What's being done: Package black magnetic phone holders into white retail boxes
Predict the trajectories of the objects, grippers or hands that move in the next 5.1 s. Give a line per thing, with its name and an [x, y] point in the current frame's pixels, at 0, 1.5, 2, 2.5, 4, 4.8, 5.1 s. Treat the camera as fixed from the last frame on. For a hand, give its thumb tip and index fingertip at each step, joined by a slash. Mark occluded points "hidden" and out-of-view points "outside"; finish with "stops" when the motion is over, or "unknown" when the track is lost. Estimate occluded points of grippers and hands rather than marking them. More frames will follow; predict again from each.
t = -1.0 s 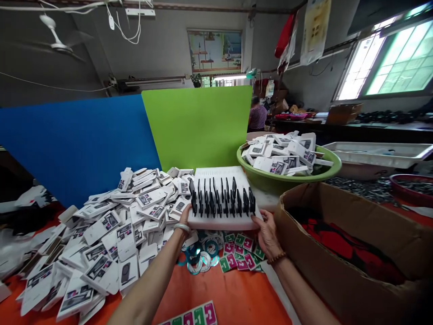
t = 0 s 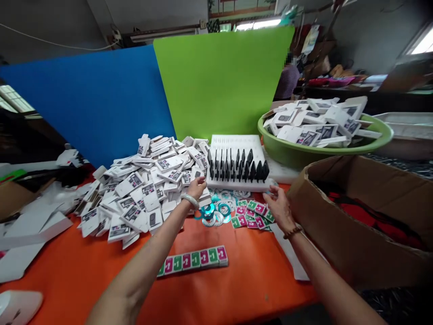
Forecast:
stack of green and pink sticker strips: [193, 262] [197, 272] [205, 279] [216, 281] [197, 273] [201, 279] [200, 276]
small bunch of green and pink stickers: hidden hidden hidden hidden [255, 234] [250, 247] [253, 243]
left hand: [208, 179]/[208, 177] [197, 279]/[199, 273] [203, 285]/[203, 284] [215, 290]/[214, 287] [208, 276]/[208, 275] [207, 289]/[217, 278] [210, 279]/[213, 277]
right hand: [264, 194]/[269, 186] [217, 274]/[212, 269] [225, 289]/[228, 284] [238, 296]/[238, 295] [255, 239]/[250, 224] [252, 254]/[247, 243] [255, 250]/[250, 236]

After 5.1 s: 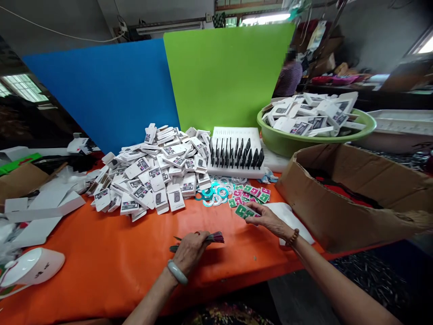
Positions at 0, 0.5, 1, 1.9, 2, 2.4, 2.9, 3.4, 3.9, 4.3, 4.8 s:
stack of green and pink sticker strips: [200, 241] [201, 246] [201, 247] [201, 245] [204, 242] [208, 243] [208, 246] [190, 237] [207, 236] [216, 236] [221, 235]
small bunch of green and pink stickers: [246, 212] [245, 224] [244, 222] [258, 192] stops
small bunch of green and pink stickers: hidden hidden hidden hidden hidden hidden hidden [238, 225] [245, 212] [239, 220] [241, 225]
left hand: [208, 240]/[211, 240] [211, 245]/[210, 247] [210, 245]/[210, 246] [210, 243]/[212, 243] [212, 241]/[215, 241] [214, 246]/[217, 241] [205, 246]/[205, 248] [196, 239]/[199, 240] [208, 236]/[209, 238] [218, 235]/[222, 239] [222, 238]/[224, 240]
right hand: [247, 218]/[244, 209] [249, 231]/[243, 213] [248, 225]/[243, 213] [242, 217]/[239, 204] [229, 241]/[223, 222] [229, 244]/[218, 236] [221, 250]/[221, 248] [240, 228]/[238, 232] [243, 214]/[245, 214] [241, 223]/[242, 222] [241, 227]/[239, 227]

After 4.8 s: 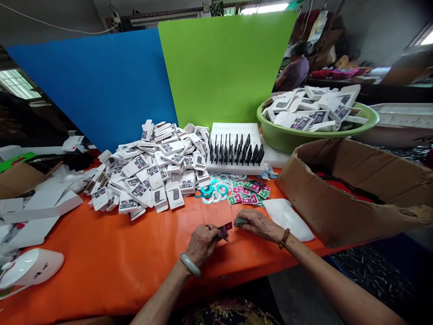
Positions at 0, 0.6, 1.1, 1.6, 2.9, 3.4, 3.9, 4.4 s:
stack of green and pink sticker strips: [221, 232] [227, 227] [251, 206] [236, 219] [220, 236] [217, 240] [219, 244] [224, 254]
small bunch of green and pink stickers: [241, 222] [244, 206] [257, 186] [252, 178] hidden hidden hidden hidden
left hand: [221, 235]/[224, 237] [228, 230]/[229, 233] [250, 209]/[252, 211] [236, 221]/[238, 223] [216, 238]/[216, 234] [206, 245]/[212, 236] [213, 246]/[217, 249] [220, 255]/[222, 259]
right hand: [241, 224]/[238, 224] [242, 210]/[239, 203] [259, 180]/[256, 181] [255, 174]/[252, 176] [228, 234]/[225, 233] [224, 242]/[216, 229] [222, 248]/[220, 246] [228, 259]/[232, 260]

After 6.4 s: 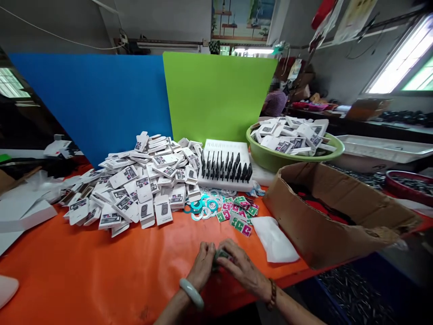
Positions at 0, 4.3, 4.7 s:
light blue cleaning cloth: [257, 190] [258, 160] [216, 242]
right hand: [221, 254]/[222, 257] [269, 157]/[270, 157] [218, 206]/[218, 213]

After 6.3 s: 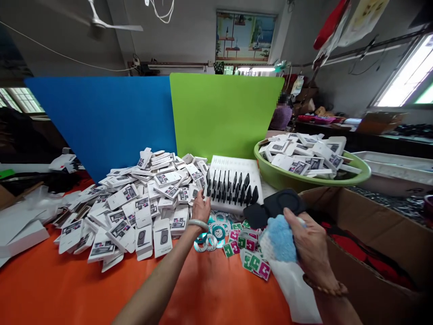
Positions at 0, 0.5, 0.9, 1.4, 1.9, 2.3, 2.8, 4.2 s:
light blue cleaning cloth: hidden [230, 293] [231, 303] [232, 315] outside [222, 312] outside hidden
black folding magnetic phone holder: hidden [202, 292] outside [209, 310] outside outside [183, 321] outside
left hand: [210, 196]/[206, 192] [195, 271]/[214, 287] [191, 312]/[210, 313] [200, 324]/[211, 314] [187, 324]/outside [183, 319]/outside [179, 315]/outside [173, 320]/outside

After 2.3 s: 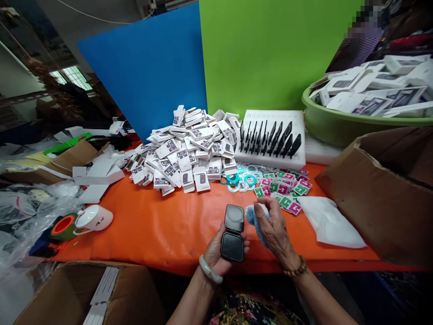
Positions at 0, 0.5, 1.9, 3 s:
light blue cleaning cloth: [256, 218] [224, 246] hidden [251, 259]
black folding magnetic phone holder: [233, 233] [224, 222] [224, 243] [225, 243]
left hand: [224, 221]/[242, 229] [221, 220]/[231, 225] [217, 221]/[228, 225] [214, 226]/[229, 234]
right hand: [256, 205]/[257, 202] [229, 245]/[222, 245] [236, 253]/[222, 242] [232, 230]/[232, 234]

